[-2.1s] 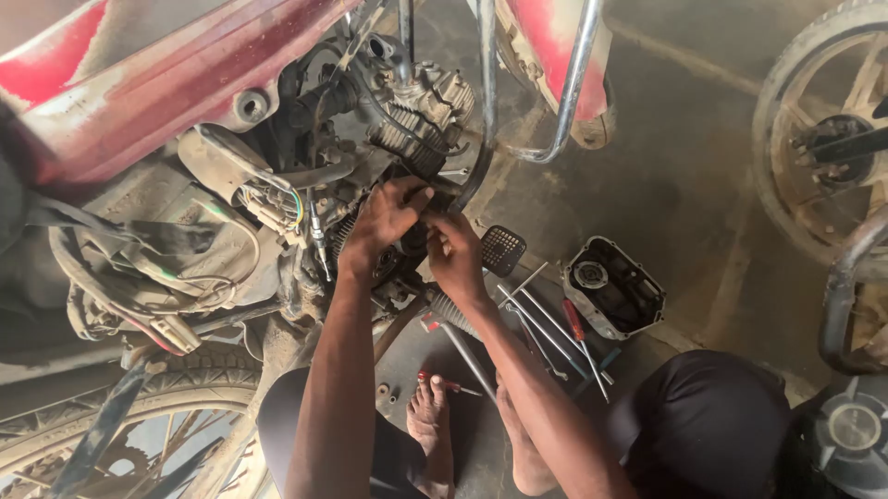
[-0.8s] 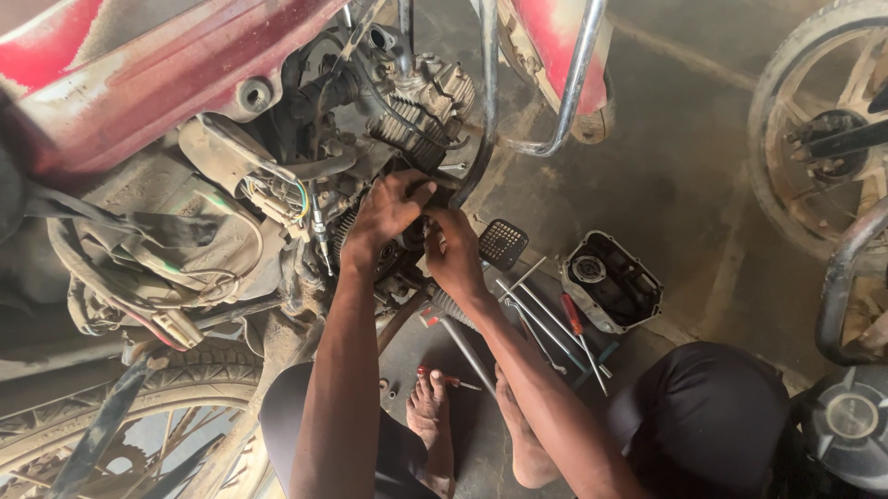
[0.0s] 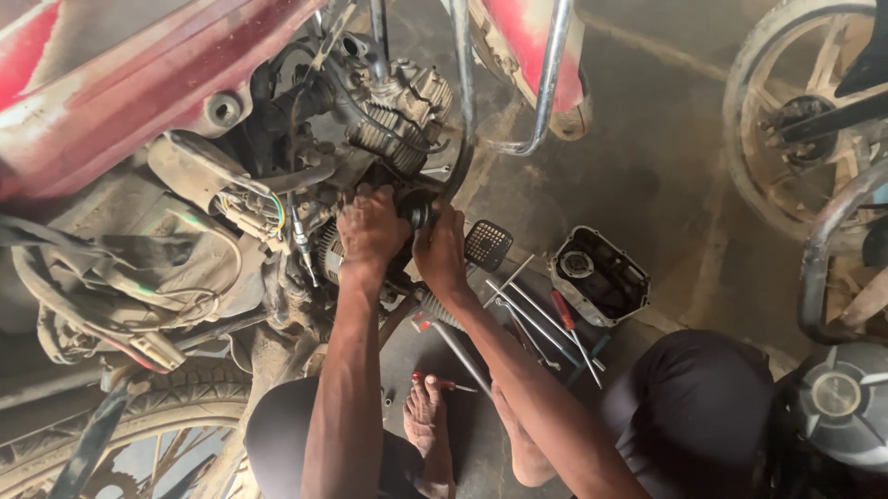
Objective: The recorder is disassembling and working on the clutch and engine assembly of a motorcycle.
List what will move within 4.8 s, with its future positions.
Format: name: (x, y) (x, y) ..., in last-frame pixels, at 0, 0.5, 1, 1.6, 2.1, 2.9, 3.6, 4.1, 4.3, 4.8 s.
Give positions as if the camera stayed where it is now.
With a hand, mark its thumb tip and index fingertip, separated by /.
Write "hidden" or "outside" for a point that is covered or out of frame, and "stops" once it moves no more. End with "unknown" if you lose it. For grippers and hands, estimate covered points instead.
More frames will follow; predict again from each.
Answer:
left hand: (399, 222)/(388, 195) (406, 214)/(392, 204) (407, 213)/(393, 196) (410, 214)/(396, 198) (411, 215)/(400, 202) (412, 212)/(397, 202) (391, 199)/(390, 186) (404, 212)/(385, 190) (388, 209)/(386, 196) (401, 212)/(400, 186)
right hand: (428, 227)/(435, 199) (437, 219)/(438, 197) (436, 207)/(427, 202) (436, 201)/(428, 198) (440, 204)/(431, 195) (440, 201)/(432, 193) (429, 208)/(423, 209) (431, 203)/(419, 197) (431, 206)/(420, 205) (429, 213)/(419, 204)

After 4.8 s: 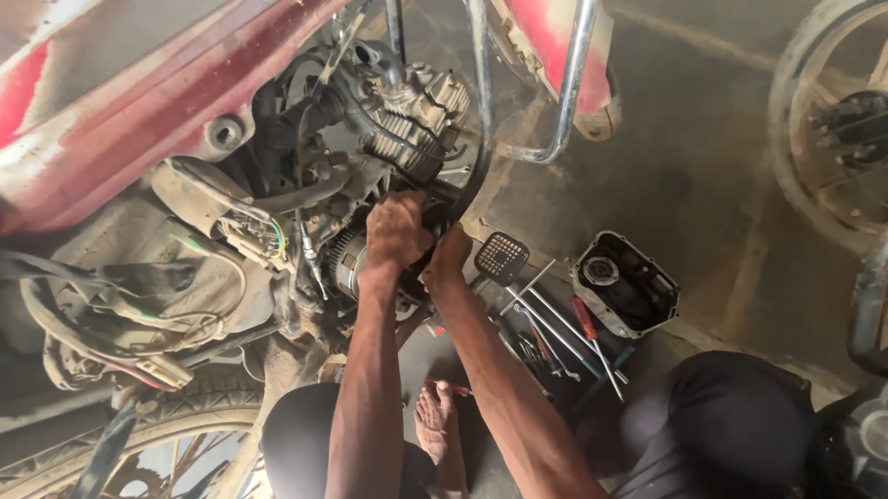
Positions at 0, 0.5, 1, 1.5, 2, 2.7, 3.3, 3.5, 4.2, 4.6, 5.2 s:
round dark metal rotor: (434, 219) (433, 221) (435, 220) (438, 236) (437, 239) (434, 244) (473, 272) (475, 272) (493, 281) (501, 285) (478, 294)
left hand: (421, 227)/(420, 199) (412, 222)/(414, 212) (421, 230)/(419, 210) (425, 239)/(424, 216) (427, 237)/(425, 214) (431, 252)/(430, 212) (468, 274)/(455, 249) (473, 280)/(455, 252) (483, 299)/(469, 260) (477, 291)/(476, 265) (439, 253)/(459, 258)
right hand: (450, 223)/(440, 213) (448, 223)/(436, 217) (451, 225)/(437, 218) (458, 237)/(442, 224) (453, 229)/(430, 216) (463, 235)/(445, 220) (527, 228)/(489, 239) (542, 220)/(498, 235) (544, 252)/(516, 239) (554, 255)/(529, 233) (565, 269)/(567, 247)

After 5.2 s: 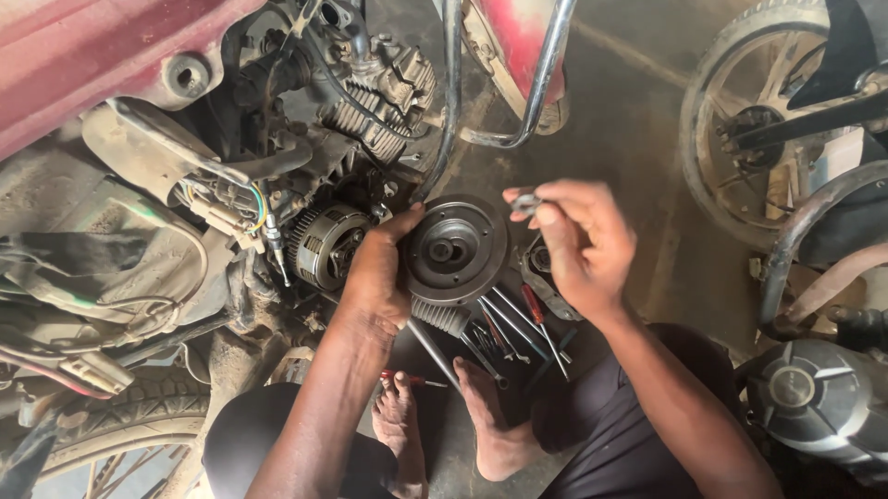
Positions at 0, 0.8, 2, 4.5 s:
round dark metal rotor: (452, 248) (457, 266) (608, 175) (506, 223)
small metal washer: (526, 204) hidden (421, 191) hidden
left hand: (415, 206)/(433, 214) (441, 222)/(452, 241) (377, 177)/(390, 176) (494, 433)/(490, 399)
right hand: (546, 210)/(547, 190) (463, 285)/(467, 272) (638, 166)/(628, 172) (522, 235)/(513, 243)

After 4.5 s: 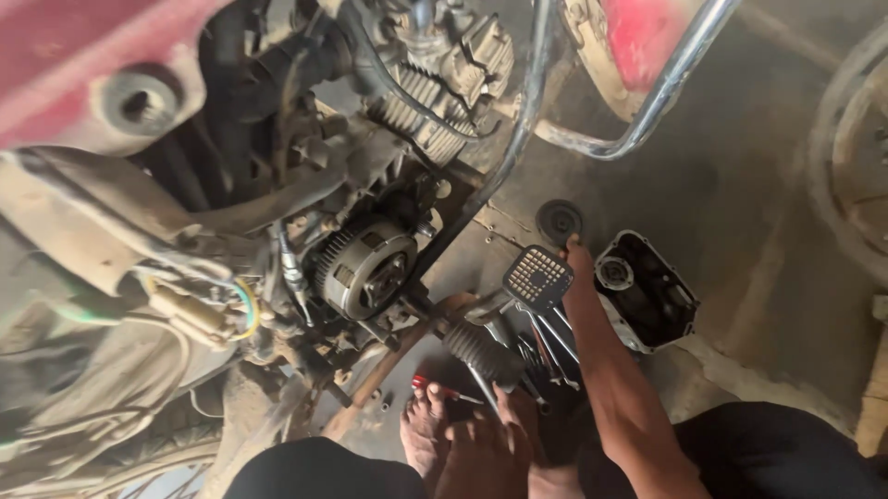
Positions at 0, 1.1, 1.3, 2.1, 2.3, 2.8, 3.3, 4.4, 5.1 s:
T-handle socket wrench: (562, 319) (575, 325) (578, 326) (614, 303) (626, 343) (663, 382) outside (567, 321) (562, 294)
left hand: (530, 492)/(528, 452) (489, 425)/(494, 345) (476, 414)/(474, 337) (486, 443)/(476, 362) (494, 466)/(484, 388) (494, 466)/(478, 417) (607, 463)/(614, 456) (557, 328)/(556, 318) (565, 314)/(545, 286)
right hand: (575, 231)/(562, 239) (544, 285)/(553, 281) (551, 306)/(559, 296) (573, 291)/(582, 281) (605, 274)/(612, 280) (667, 311)/(650, 292) outside (630, 353)/(595, 342) (618, 323)/(588, 316)

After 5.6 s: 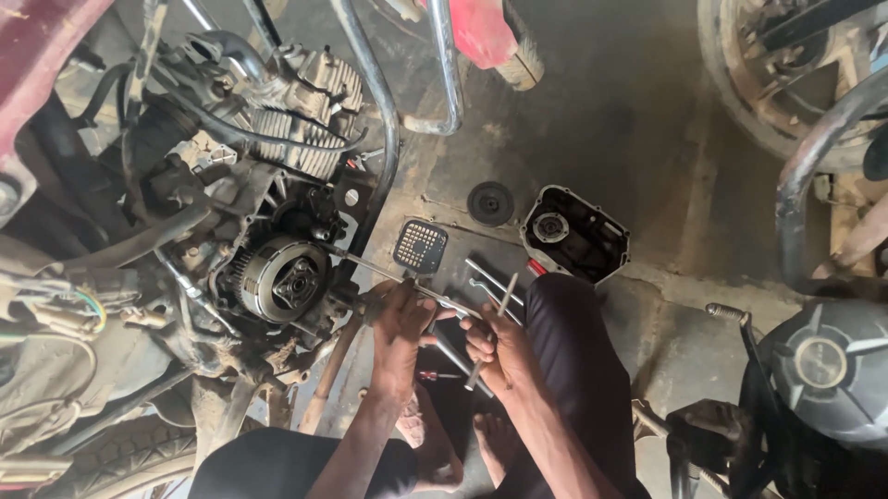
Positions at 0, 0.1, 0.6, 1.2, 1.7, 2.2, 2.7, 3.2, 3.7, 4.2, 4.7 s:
T-handle socket wrench: (413, 287) (413, 288) (406, 296) (413, 292) (428, 306) (408, 296) (424, 274) (438, 272) (434, 281) (432, 297) (431, 293)
left hand: (431, 298)/(429, 280) (433, 298)/(430, 286) (511, 293)/(472, 253) (518, 229)/(528, 264) (403, 308)/(419, 338) (380, 297)/(380, 283) (415, 278)/(407, 254) (414, 276)/(412, 254) (419, 277)/(415, 264) (420, 283)/(414, 277) (419, 291)/(408, 269)
right hand: (489, 305)/(477, 313) (483, 305)/(470, 313) (484, 308)/(463, 307) (460, 312)/(462, 308) (453, 306)/(457, 291) (454, 280)/(443, 287) (489, 259)/(479, 260) (506, 274)/(493, 292) (492, 296)/(498, 318) (489, 307)/(475, 320) (495, 303)/(490, 313)

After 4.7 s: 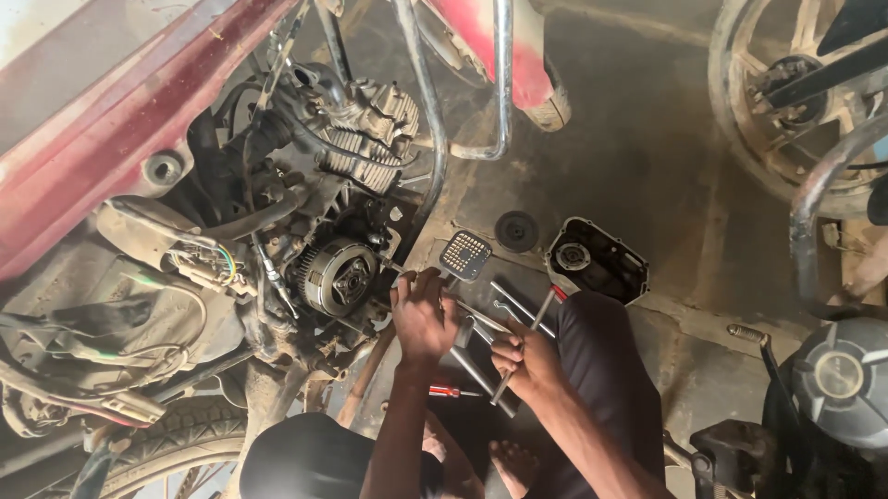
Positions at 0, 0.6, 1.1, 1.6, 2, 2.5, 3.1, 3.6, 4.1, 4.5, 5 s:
T-handle socket wrench: (458, 304) (444, 293) (453, 301) (441, 292) (448, 299) (456, 292) (460, 288) (452, 285) (461, 292) stops
left hand: (450, 297)/(441, 277) (446, 298)/(428, 307) (476, 307)/(474, 304) (482, 299)/(473, 302) (483, 296)/(471, 300) (489, 309)/(485, 300) (483, 301)/(477, 294) stops
right hand: (513, 319)/(509, 327) (479, 328)/(478, 303) (508, 308)/(532, 299) (515, 368)/(495, 348) (520, 372)/(497, 360) (507, 333)/(491, 332) (537, 311)/(554, 269) (522, 333)/(507, 327) (516, 371)/(499, 362) (522, 359)/(504, 355) (516, 384)/(496, 379)

